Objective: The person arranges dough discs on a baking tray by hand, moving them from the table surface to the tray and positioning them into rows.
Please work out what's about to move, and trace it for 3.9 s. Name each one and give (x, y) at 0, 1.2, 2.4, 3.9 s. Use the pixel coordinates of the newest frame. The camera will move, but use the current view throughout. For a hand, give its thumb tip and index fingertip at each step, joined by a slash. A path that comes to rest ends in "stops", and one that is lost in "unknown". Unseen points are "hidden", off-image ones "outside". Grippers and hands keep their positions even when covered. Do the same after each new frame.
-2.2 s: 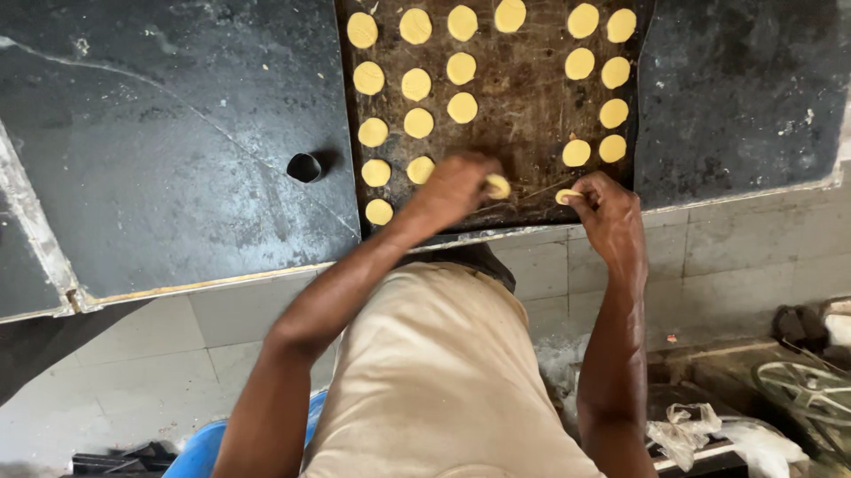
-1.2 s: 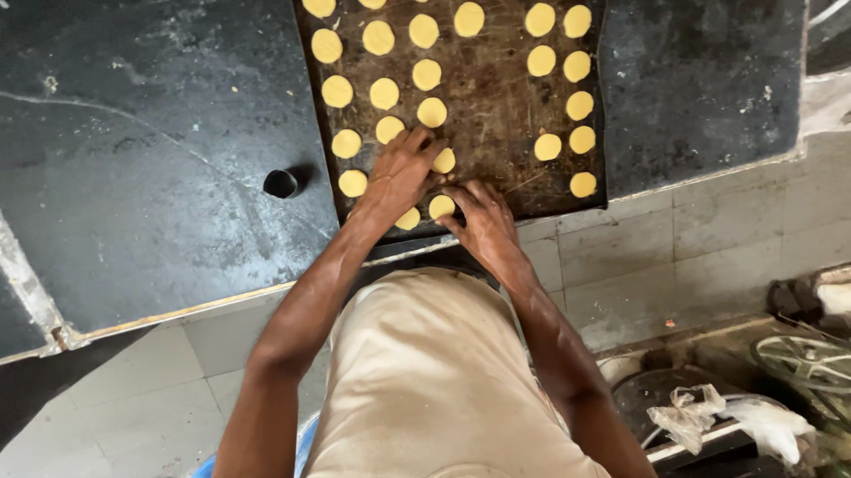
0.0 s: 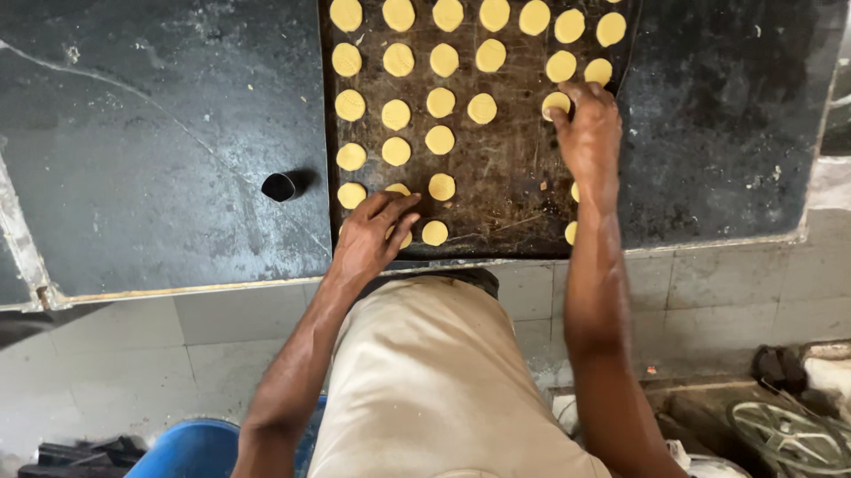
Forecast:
yellow dough disc: (555, 106) (489, 141) stops
yellow dough disc: (561, 66) (561, 76) (492, 177) (492, 177)
yellow dough disc: (598, 72) (598, 72) (598, 72) (481, 223)
left hand: (415, 217)/(415, 194) (355, 190)/(350, 177) stops
right hand: (547, 109)/(557, 83) (558, 85)/(567, 63) (502, 156)/(511, 132) (487, 224)/(488, 209)

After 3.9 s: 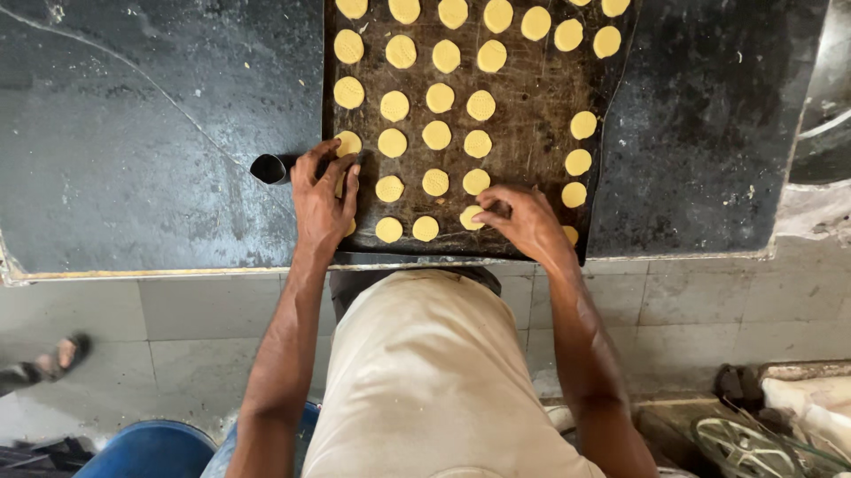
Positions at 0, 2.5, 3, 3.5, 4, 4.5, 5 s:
yellow dough disc: (472, 216) (496, 214) stops
yellow dough disc: (584, 125) (584, 125) (584, 125) (584, 125) (624, 116) (575, 69) (583, 61)
left hand: (355, 171)/(352, 157) outside (341, 225)/(340, 202) (364, 200)/(360, 176) (377, 201)/(368, 177) stops
right hand: (478, 218)/(480, 204) (528, 212)/(530, 204) (522, 226)/(530, 215) (610, 188)/(615, 166) (617, 127)/(628, 105) (580, 64)/(585, 57) (629, 106)/(633, 93)

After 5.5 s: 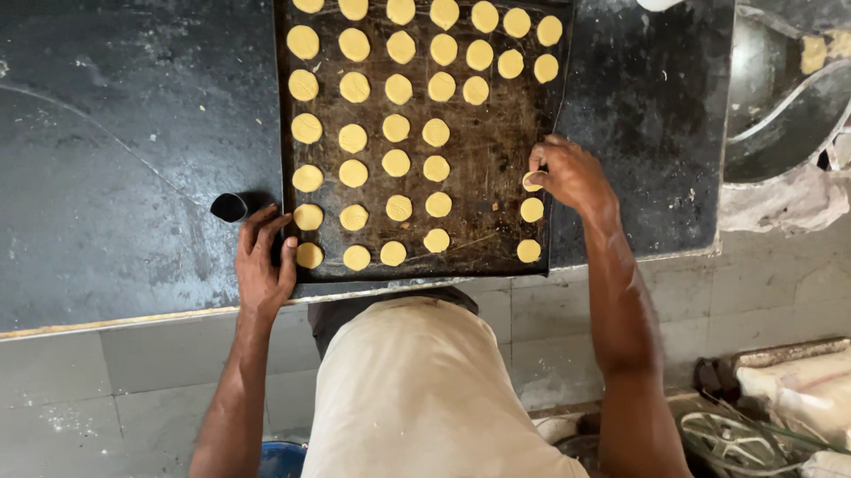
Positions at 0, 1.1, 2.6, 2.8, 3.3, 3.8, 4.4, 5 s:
yellow dough disc: (533, 181) (542, 107) hidden hidden hidden (550, 108) stops
yellow dough disc: (532, 210) (532, 210) (512, 102) (512, 104) hidden hidden (519, 101) (519, 101)
yellow dough disc: (528, 251) (528, 251) (528, 251) (528, 251) (528, 251) (528, 251) (528, 253) (506, 186)
right hand: (528, 181)/(533, 168) (538, 104)/(540, 89) (507, 102)/(513, 80) (506, 124)/(512, 87) (475, 120)/(482, 84) (467, 116)/(474, 83) (529, 260)/(530, 235) (510, 183)/(509, 172)

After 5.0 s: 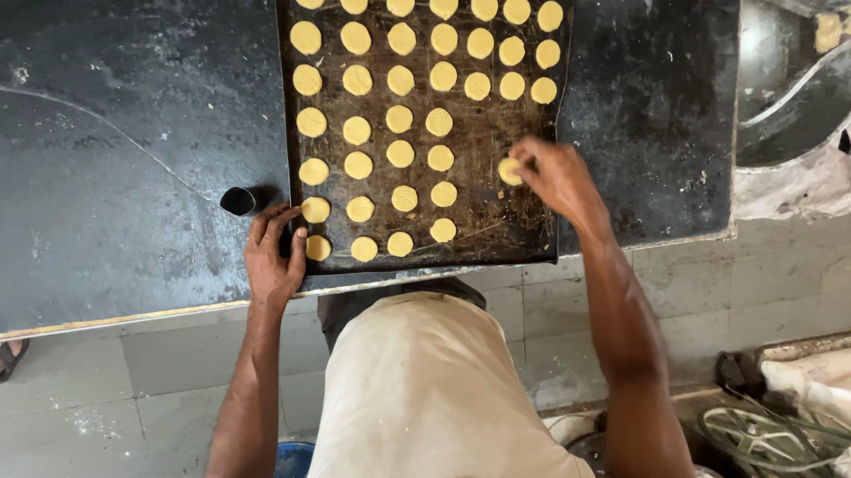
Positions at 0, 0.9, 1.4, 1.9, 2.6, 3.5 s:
yellow dough disc: (511, 170) (475, 118) (537, 125) (537, 122) (557, 112) (557, 112)
left hand: (301, 229)/(295, 208) (299, 227)/(294, 207) (302, 226)/(296, 206) (298, 225)/(293, 205) (296, 217)/(292, 199) (296, 199)/(290, 183)
right hand: (512, 165)/(511, 154) (476, 113)/(481, 103) (541, 116)/(536, 112) (539, 114)/(536, 109) (582, 163)/(589, 154) (572, 160)/(584, 156)

